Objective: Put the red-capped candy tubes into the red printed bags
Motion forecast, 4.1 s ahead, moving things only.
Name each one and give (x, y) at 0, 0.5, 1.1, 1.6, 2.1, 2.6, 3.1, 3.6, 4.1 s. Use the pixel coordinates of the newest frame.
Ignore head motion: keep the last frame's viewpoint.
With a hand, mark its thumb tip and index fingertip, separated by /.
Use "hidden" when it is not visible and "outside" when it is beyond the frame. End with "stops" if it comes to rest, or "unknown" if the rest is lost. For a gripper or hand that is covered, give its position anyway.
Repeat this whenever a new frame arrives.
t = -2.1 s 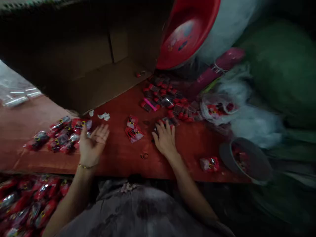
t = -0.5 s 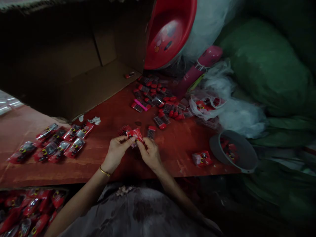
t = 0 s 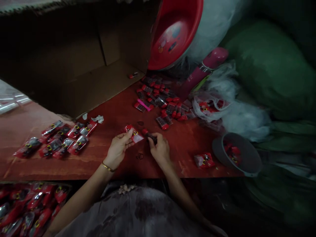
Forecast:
red printed bag: (136, 136) (136, 141) (135, 130) (130, 133) (128, 135) (71, 128) stops
red-capped candy tube: (150, 136) (147, 151) (146, 142) (140, 142) (134, 141) hidden hidden hidden hidden
red printed bag: hidden hidden hidden hidden hidden (129, 134) (131, 133) (138, 130) (134, 135)
red-capped candy tube: (162, 122) (162, 122) (162, 122) (162, 122) (162, 122) (161, 122) (155, 136) (158, 134) (158, 134)
left hand: (134, 130)/(133, 133) (137, 135)/(134, 140) (139, 137)/(136, 135) (140, 136)/(140, 138) (138, 138)/(141, 139) (85, 128)/(92, 126) (133, 135)/(133, 130) (137, 136)/(136, 126) (139, 137)/(136, 136)
right hand: (150, 139)/(152, 137) (150, 151)/(150, 151) (149, 143)/(148, 143) (142, 146)/(142, 146) (137, 147)/(138, 144) (153, 126)/(157, 119) (152, 139)/(152, 133) (141, 134)/(139, 136) (141, 137)/(138, 141)

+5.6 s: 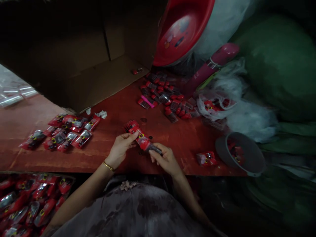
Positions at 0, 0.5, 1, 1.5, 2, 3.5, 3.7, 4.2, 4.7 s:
red printed bag: (139, 136) (139, 133) (137, 132) (139, 131) (137, 128) (134, 132) (123, 130) (72, 127) (72, 127)
red-capped candy tube: (150, 147) (151, 142) (146, 141) (145, 138) (142, 135) (138, 136) (127, 132) hidden hidden
red printed bag: hidden hidden hidden hidden hidden hidden (132, 125) (134, 129) (135, 131)
red-capped candy tube: (171, 115) (171, 115) (171, 115) (171, 115) (171, 115) (171, 115) (171, 115) (159, 124) (154, 128)
left hand: (140, 132)/(139, 135) (147, 140)/(143, 137) (148, 139)/(148, 137) (146, 137)/(148, 143) (142, 134)/(143, 137) (143, 134)/(148, 138) (132, 127)/(137, 131) (134, 129)/(131, 122) (136, 129)/(135, 123)
right hand: (150, 150)/(150, 153) (149, 145)/(150, 150) (145, 147)/(144, 149) (147, 141)/(145, 144) (145, 143)/(143, 144) (141, 140)/(140, 143) (137, 135)/(137, 140) (161, 129)/(159, 123) (149, 133)/(147, 130)

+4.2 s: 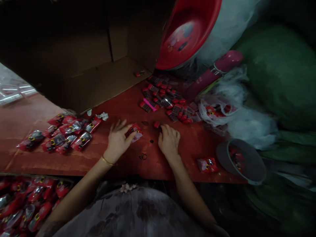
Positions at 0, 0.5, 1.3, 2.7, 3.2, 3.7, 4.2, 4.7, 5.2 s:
red printed bag: (135, 132) (136, 134) (141, 130) (141, 138) (138, 135) (138, 131) (138, 132) (131, 129) (67, 133)
red-capped candy tube: (160, 128) (156, 133) (159, 133) (153, 150) (149, 148) (144, 140) (144, 139) (135, 133) hidden
left hand: (135, 132)/(133, 125) (137, 133)/(136, 126) (143, 135)/(143, 130) (141, 135)/(139, 137) (144, 138)/(142, 138) (147, 138)/(147, 144) (147, 140)/(147, 144) (139, 137)/(139, 140) (124, 125)/(125, 123)
right hand: (162, 133)/(161, 127) (150, 138)/(149, 134) (146, 135)/(143, 136) (152, 151)/(151, 151) (148, 149)/(148, 149) (148, 141)/(146, 144) (147, 144)/(144, 144) (135, 137)/(141, 132) (162, 130)/(161, 124)

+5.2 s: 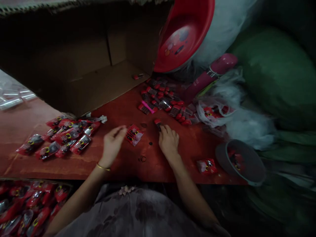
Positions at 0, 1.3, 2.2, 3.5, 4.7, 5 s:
red printed bag: (134, 135) (137, 134) (140, 139) (136, 136) hidden hidden
red-capped candy tube: (160, 125) (156, 130) (152, 150) (144, 143) hidden hidden
left hand: (123, 128)/(124, 125) (140, 138)/(138, 136) (141, 137)/(138, 138) (145, 141)/(145, 144) (135, 140)/(134, 126) (137, 142)/(142, 130)
right hand: (161, 132)/(160, 126) (143, 138)/(140, 144) (152, 153)/(150, 151) (145, 147)/(142, 146) (130, 81)/(134, 72) (145, 93)/(145, 92)

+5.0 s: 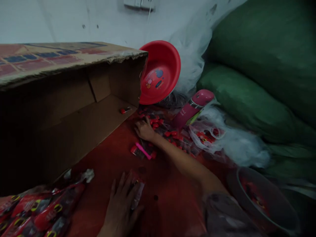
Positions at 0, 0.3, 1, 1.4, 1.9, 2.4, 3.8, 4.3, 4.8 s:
red-capped candy tube: (125, 110) (125, 110) (125, 110) (131, 115) hidden hidden hidden hidden hidden
large cardboard box: (68, 113) (68, 113) (68, 113) (68, 113) (85, 103) hidden (67, 98) (68, 104) (68, 104)
nested red and teal basins: (159, 72) (159, 72) (159, 72) (159, 72) (159, 72) (159, 72) (160, 85) (156, 85) (156, 85)
pile of red-capped candy tubes: (160, 135) (157, 146) (162, 151) (163, 150) (167, 151) (163, 151) (163, 153) (161, 156) (162, 161)
left hand: (138, 201)/(141, 182) (138, 201)/(141, 182) (134, 197)/(139, 181) (127, 194)/(130, 177) (111, 137)/(112, 126) unknown
right hand: (135, 129)/(135, 127) (141, 115)/(144, 113) (136, 122)/(137, 120) (127, 120)/(128, 116) (146, 126)/(147, 123) (145, 120)/(145, 117) (154, 126)/(156, 119) (146, 129)/(147, 124) (159, 124)/(162, 119)

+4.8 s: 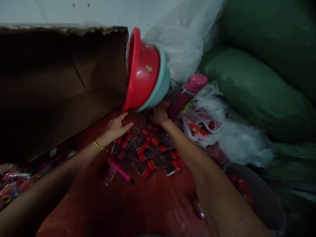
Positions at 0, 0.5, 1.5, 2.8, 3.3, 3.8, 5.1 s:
red printed bag: (107, 173) (107, 173) (107, 173) (101, 175) (104, 175) (107, 179) (108, 181)
red-capped candy tube: hidden hidden hidden hidden (136, 175) (136, 175) (134, 200)
pink plastic stick: (121, 172) (121, 172) (114, 174) hidden hidden hidden hidden
left hand: (131, 124)/(125, 114) (109, 170)/(109, 157) (103, 175)/(105, 167) (99, 173)/(97, 158) (101, 181)/(104, 186) (105, 186)/(108, 186) (105, 178)/(109, 177)
right hand: (148, 114)/(154, 109) (140, 116)/(144, 115) (124, 175)/(127, 174) (112, 176)/(108, 169) (107, 182)/(106, 185) (109, 185)/(109, 193) (135, 208)/(136, 194)

